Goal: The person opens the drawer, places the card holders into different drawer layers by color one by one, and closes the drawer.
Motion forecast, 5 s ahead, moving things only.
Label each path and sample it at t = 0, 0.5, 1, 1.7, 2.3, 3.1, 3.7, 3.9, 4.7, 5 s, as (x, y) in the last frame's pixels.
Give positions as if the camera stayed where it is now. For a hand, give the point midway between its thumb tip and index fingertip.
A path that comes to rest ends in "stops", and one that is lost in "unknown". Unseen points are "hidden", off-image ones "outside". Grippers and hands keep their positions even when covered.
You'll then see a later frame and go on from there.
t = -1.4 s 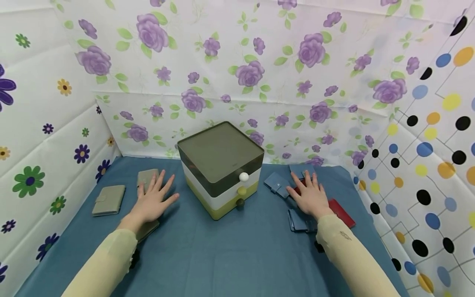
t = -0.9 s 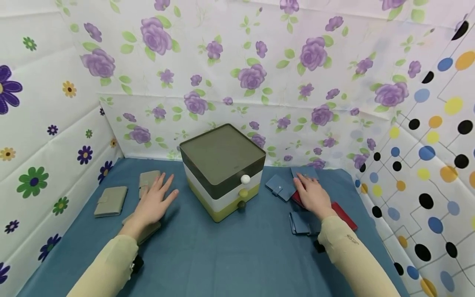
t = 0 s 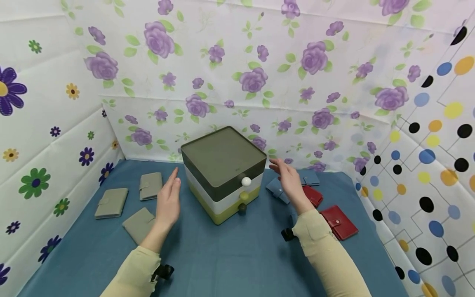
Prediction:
dark green drawer with white knob: (241, 180) (241, 180) (242, 180) (242, 180) (242, 180) (242, 180) (243, 182) (241, 182) (226, 178) (226, 178)
left hand: (178, 172) (193, 168) (203, 169) (202, 167) (201, 169) (201, 169) (201, 168) (200, 165) (194, 149) (194, 148)
right hand: (271, 159) (265, 156) (265, 157) (263, 162) (263, 164) (265, 166) (268, 166) (267, 168) (263, 184) (260, 187)

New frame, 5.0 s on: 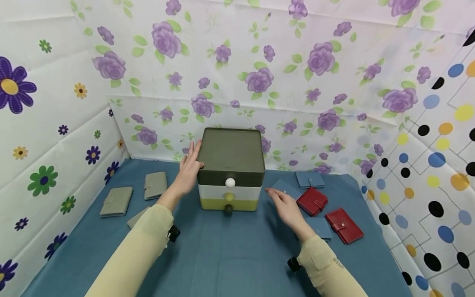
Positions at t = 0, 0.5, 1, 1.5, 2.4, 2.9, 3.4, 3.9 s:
left hand: (199, 148) (201, 146) (203, 145) (204, 145) (207, 148) (207, 148) (209, 151) (210, 152)
right hand: (264, 188) (263, 189) (263, 191) (259, 196) (240, 193) (230, 187) (227, 186) (226, 182)

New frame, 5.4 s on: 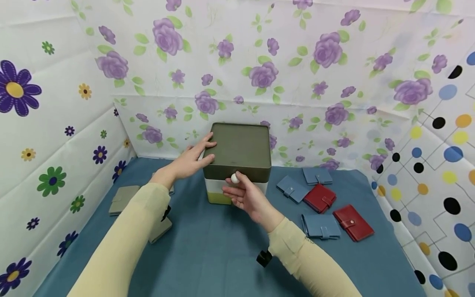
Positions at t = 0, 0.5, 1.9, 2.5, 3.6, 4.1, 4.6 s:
dark green drawer with white knob: (236, 173) (236, 175) (235, 181) (234, 183) (234, 186) stops
right hand: (228, 177) (229, 178) (228, 194) (228, 197) (230, 204) (230, 206) (232, 207)

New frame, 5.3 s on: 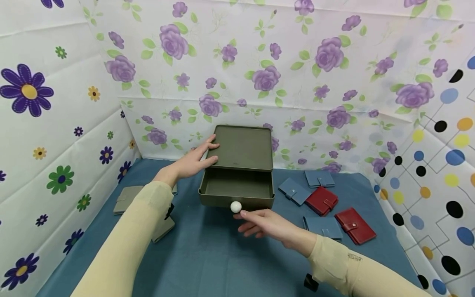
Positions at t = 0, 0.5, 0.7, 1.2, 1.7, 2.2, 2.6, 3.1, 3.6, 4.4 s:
right hand: (236, 213) (254, 217) (261, 216) (276, 214) (294, 211) (309, 210) (324, 208) (339, 211) (345, 217) (347, 224)

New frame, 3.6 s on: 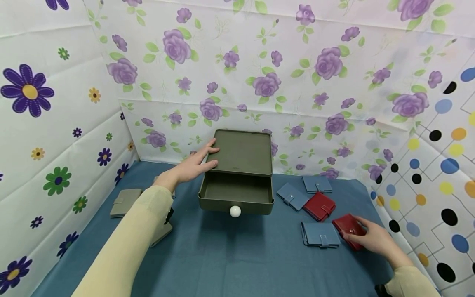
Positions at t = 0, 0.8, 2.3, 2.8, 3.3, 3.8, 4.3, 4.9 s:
red card holder with snap strap: (350, 231) (348, 229) (346, 226) (346, 226) (346, 225) (346, 224) (349, 223) (350, 210)
right hand: (343, 223) (344, 230) (344, 235) (345, 230) unknown

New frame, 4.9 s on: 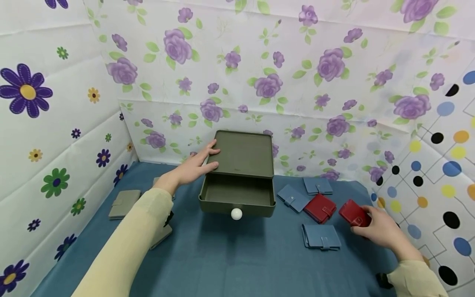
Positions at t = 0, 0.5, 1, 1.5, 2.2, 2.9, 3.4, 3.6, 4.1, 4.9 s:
red card holder with snap strap: (355, 214) (352, 210) (351, 207) (344, 205) (327, 197) (305, 191) (291, 188) (281, 187) (253, 185) (235, 185)
right hand: (351, 216) (347, 210) (346, 208) (339, 206) (322, 197) (301, 191) (288, 188) (278, 187) (250, 186) (234, 185)

